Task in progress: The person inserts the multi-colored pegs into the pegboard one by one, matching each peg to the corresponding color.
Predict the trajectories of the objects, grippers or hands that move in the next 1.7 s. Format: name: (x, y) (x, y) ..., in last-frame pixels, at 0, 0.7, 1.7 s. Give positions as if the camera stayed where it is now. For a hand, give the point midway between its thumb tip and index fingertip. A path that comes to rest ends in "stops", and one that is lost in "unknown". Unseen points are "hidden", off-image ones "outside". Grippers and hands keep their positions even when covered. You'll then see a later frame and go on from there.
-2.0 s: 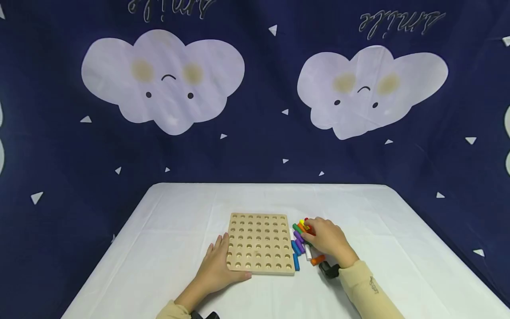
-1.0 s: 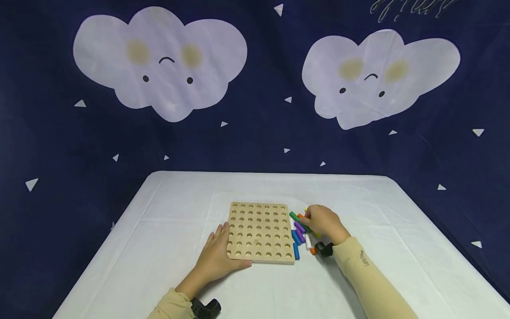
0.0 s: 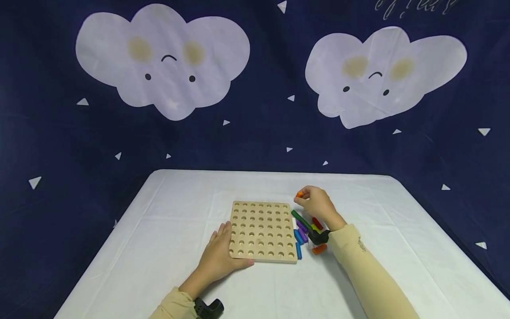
orange peg: (300, 194) (280, 197) (279, 201)
right hand: (297, 200) (278, 202) (277, 207)

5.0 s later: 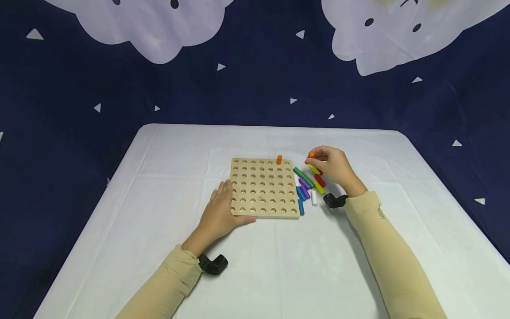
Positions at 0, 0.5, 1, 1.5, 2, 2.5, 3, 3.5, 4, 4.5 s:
orange peg: (311, 156) (291, 156) (288, 158) stops
yellow peg: (314, 169) (314, 169) (314, 169) (314, 169) (314, 169) (312, 167) (309, 163) (307, 156) (289, 161) (282, 163)
right hand: (308, 159) (290, 158) (287, 159) (287, 161) (310, 159) (313, 170) (312, 169) (308, 159) (290, 164) (283, 165)

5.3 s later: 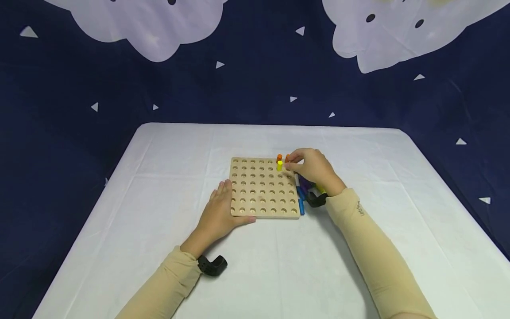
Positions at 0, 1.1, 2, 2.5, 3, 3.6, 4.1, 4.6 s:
yellow peg: (320, 188) (317, 185) (309, 164) (292, 161) (290, 163) stops
right hand: (288, 165) (319, 191) (309, 167) (292, 164) (289, 166) (289, 166) (290, 166) (301, 169)

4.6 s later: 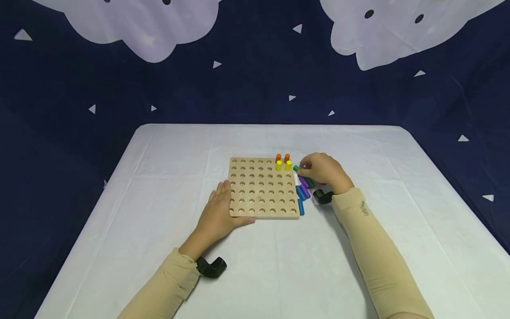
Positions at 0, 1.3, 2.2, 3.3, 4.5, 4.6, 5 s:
green peg: (297, 169) (299, 154) (283, 168) (280, 173) stops
right hand: (300, 169) (299, 158) (283, 172) (280, 177) (312, 180) stops

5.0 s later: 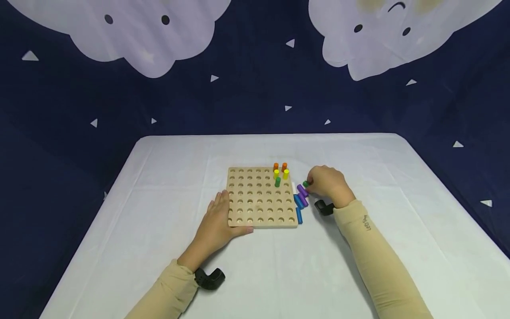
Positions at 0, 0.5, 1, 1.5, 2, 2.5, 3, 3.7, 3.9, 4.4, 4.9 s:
green peg: (306, 183) (304, 173) (296, 171) (289, 177) (288, 179) stops
red peg: hidden hidden hidden hidden hidden hidden (320, 190) (317, 182) (316, 182) (316, 179) (309, 173)
right hand: (308, 189) (305, 179) (295, 175) (289, 181) (287, 184) (287, 184) (296, 173) (319, 187) (318, 188) (317, 185) (310, 177)

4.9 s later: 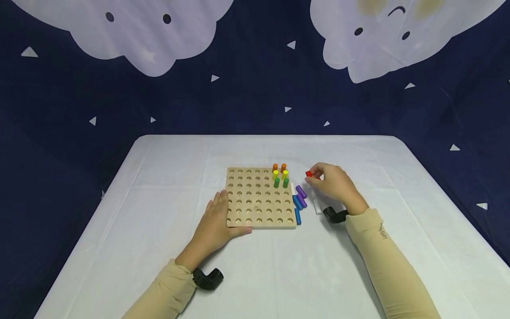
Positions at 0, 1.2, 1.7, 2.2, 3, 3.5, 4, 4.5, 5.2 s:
red peg: (308, 175) (291, 175) (280, 185) (279, 189) stops
red peg: (314, 174) (314, 174) (314, 174) (314, 174) (315, 174) (315, 174) (315, 174) (311, 171) (296, 178)
right hand: (309, 179) (290, 179) (278, 188) (277, 192) (307, 170) (317, 181) (315, 178) (312, 175) (295, 184)

